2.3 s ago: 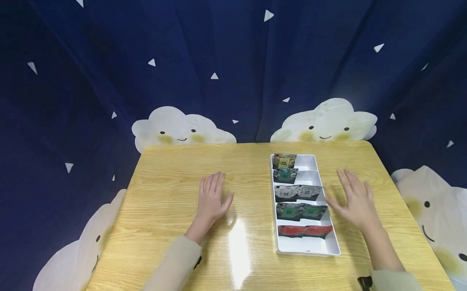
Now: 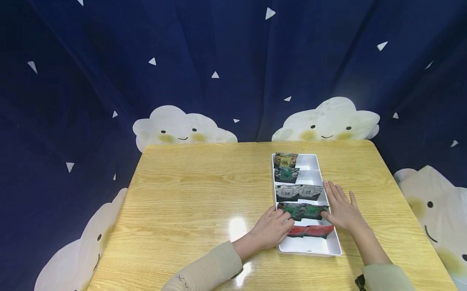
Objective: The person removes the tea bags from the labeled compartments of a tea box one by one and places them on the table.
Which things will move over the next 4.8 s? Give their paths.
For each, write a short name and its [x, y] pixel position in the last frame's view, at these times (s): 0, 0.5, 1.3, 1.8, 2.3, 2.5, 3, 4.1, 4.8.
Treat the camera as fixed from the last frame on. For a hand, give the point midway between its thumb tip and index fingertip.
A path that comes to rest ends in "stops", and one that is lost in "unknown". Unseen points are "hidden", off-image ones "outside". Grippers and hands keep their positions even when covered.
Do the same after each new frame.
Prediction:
red tea bag: [295, 231] [295, 230] [296, 228] [295, 219] [275, 198] [265, 191] [252, 188] [254, 189] [258, 189]
left hand: [292, 225] [291, 225] [290, 222] [286, 212] [266, 193] [257, 187] [247, 183] [249, 180] [252, 180]

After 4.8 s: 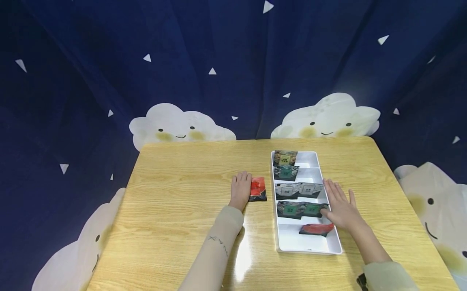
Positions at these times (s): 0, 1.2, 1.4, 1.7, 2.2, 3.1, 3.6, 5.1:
red tea bag: [317, 230] [317, 230] [317, 230] [317, 230] [317, 230] [323, 229] [324, 229] [282, 200]
left hand: [251, 179] [258, 174] [266, 175] [287, 187] [319, 220] [319, 223] [320, 225] [272, 196]

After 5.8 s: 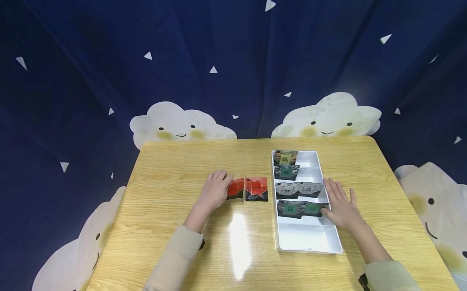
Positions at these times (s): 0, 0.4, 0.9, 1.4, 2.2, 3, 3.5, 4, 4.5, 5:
left hand: [234, 182] [232, 180] [232, 178] [234, 178] [234, 179] [271, 181] [298, 202] stops

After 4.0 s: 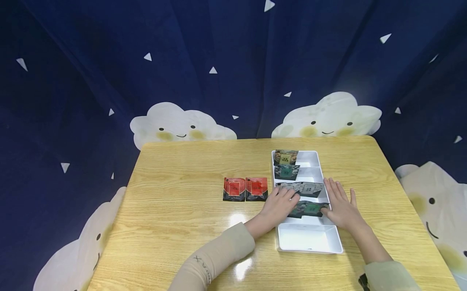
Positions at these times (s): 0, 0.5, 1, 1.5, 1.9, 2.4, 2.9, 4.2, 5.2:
green tea bag: [296, 210] [297, 209] [298, 208] [300, 206] [299, 199] [269, 190] [234, 189] [215, 190] [217, 189]
left hand: [298, 201] [295, 200] [295, 201] [297, 201] [294, 193] [265, 184] [230, 182] [214, 181] [216, 178]

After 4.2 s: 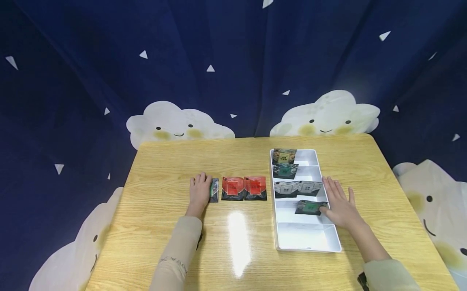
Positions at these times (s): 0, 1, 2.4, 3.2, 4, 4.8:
green tea bag: [311, 208] [311, 208] [311, 208] [315, 208] [314, 207] [299, 190]
left hand: [212, 180] [214, 177] [295, 193] [310, 201] [311, 201] [292, 183]

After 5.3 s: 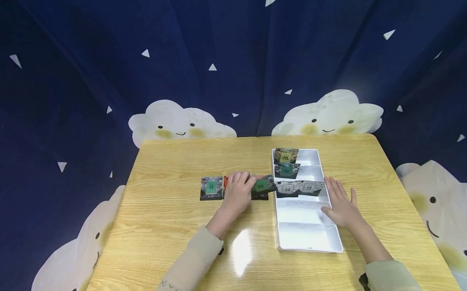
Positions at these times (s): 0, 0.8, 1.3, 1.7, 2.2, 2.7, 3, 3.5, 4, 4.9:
green tea bag: [263, 186] [194, 189] [185, 192] [191, 189] [193, 188] [193, 188] [194, 189] [189, 189] stops
left hand: [254, 180] [189, 185] [184, 183] [187, 178] [189, 179] [188, 179] [190, 175] [224, 167] [269, 174] [294, 182]

